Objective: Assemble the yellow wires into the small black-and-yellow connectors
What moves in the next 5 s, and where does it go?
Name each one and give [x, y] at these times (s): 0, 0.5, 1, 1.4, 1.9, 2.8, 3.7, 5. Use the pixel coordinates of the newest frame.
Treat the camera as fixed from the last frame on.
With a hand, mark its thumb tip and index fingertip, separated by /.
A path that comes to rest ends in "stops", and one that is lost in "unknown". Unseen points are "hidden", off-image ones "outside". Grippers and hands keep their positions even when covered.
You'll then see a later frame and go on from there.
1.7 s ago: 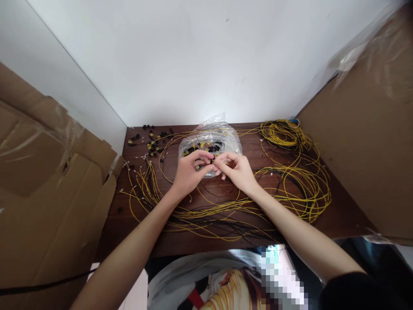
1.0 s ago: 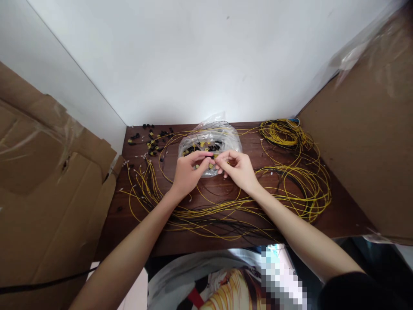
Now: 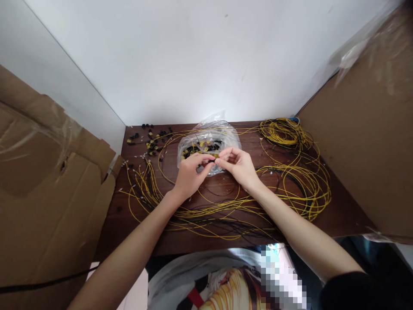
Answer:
right hand: [214, 161]/[220, 157] [214, 161]/[222, 158] [216, 158]/[218, 159] [216, 159]/[220, 157] [214, 161]/[218, 159] [214, 161]/[216, 165] [216, 157]/[215, 155] [216, 158]/[216, 160]

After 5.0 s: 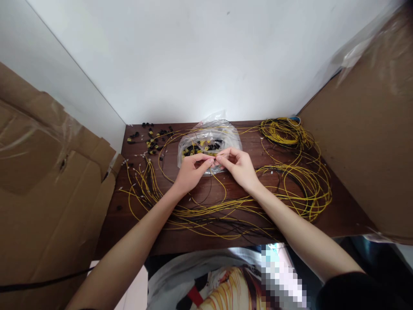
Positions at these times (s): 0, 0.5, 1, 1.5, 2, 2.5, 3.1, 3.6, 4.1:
left hand: [214, 161]/[218, 161] [215, 162]/[218, 163] [215, 162]/[218, 163] [215, 162]/[217, 166] [216, 162]/[218, 163] [214, 157]/[215, 158] [219, 166]/[211, 156] [216, 162]/[215, 158] [214, 163]/[212, 161]
right hand: [216, 157]/[217, 159] [221, 152]/[222, 154] [220, 153]/[221, 154] [216, 159]/[218, 160] [220, 154]/[221, 153] [219, 155]/[221, 154] [221, 152]/[223, 151] [219, 154]/[221, 152] [214, 157]/[217, 156]

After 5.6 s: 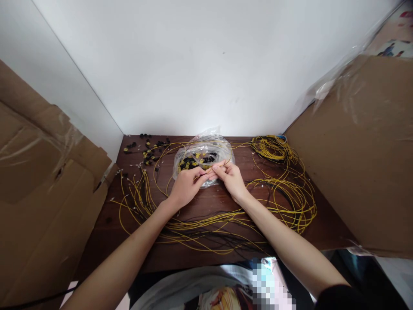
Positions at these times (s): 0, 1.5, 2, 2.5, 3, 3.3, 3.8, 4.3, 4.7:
left hand: [208, 176]/[208, 178] [204, 172]/[208, 172] [204, 173]/[207, 167] [208, 174]/[207, 173] stops
right hand: [212, 166]/[214, 168] [220, 161]/[222, 161] [214, 165]/[216, 164] [211, 167]/[211, 168] [218, 162]/[218, 163] [212, 168]/[212, 168] [214, 165]/[216, 166] [210, 170]/[213, 169] [213, 167]/[216, 166]

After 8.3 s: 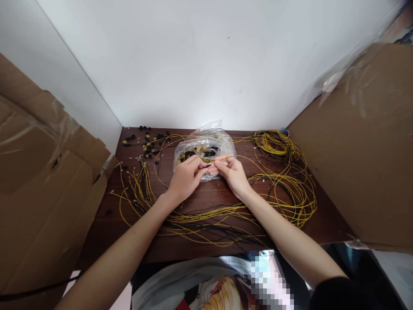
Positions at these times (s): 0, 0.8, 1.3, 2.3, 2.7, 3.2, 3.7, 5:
thin black wire sleeve: [206, 166] [207, 166] [206, 166] [206, 167] [207, 167] [206, 167] [207, 166] [194, 156]
left hand: [207, 168]/[205, 172] [207, 169]/[206, 171] [207, 169]/[205, 172] [207, 168]/[205, 172] [207, 168]/[205, 172] [207, 169]/[205, 171] [207, 169]/[206, 172] [191, 159]/[194, 155]
right hand: [214, 162]/[216, 160] [214, 162]/[216, 161] [212, 163]/[214, 163] [214, 162]/[216, 161] [212, 164]/[215, 163] [209, 166]/[212, 164] [212, 163]/[215, 162] [222, 155]/[224, 156]

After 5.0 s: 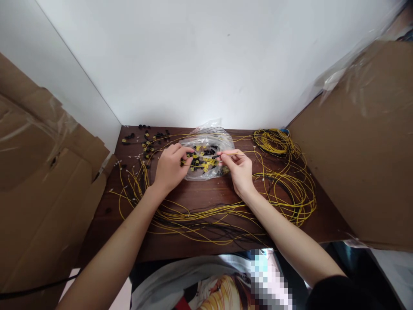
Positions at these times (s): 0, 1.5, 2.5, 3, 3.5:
thin yellow wire: [217, 156] [214, 161] [214, 160] [211, 160] [207, 159]
thin black wire sleeve: [194, 155] [204, 165] [206, 166] [204, 165] [202, 165]
left hand: [191, 158]/[194, 154] [204, 168]/[206, 166] [206, 169]/[206, 168] [203, 169]/[205, 166] [201, 169]/[204, 166]
right hand: [222, 154]/[224, 155] [215, 160]/[217, 158] [212, 161]/[214, 159] [210, 160]/[210, 161] [206, 158]/[207, 161]

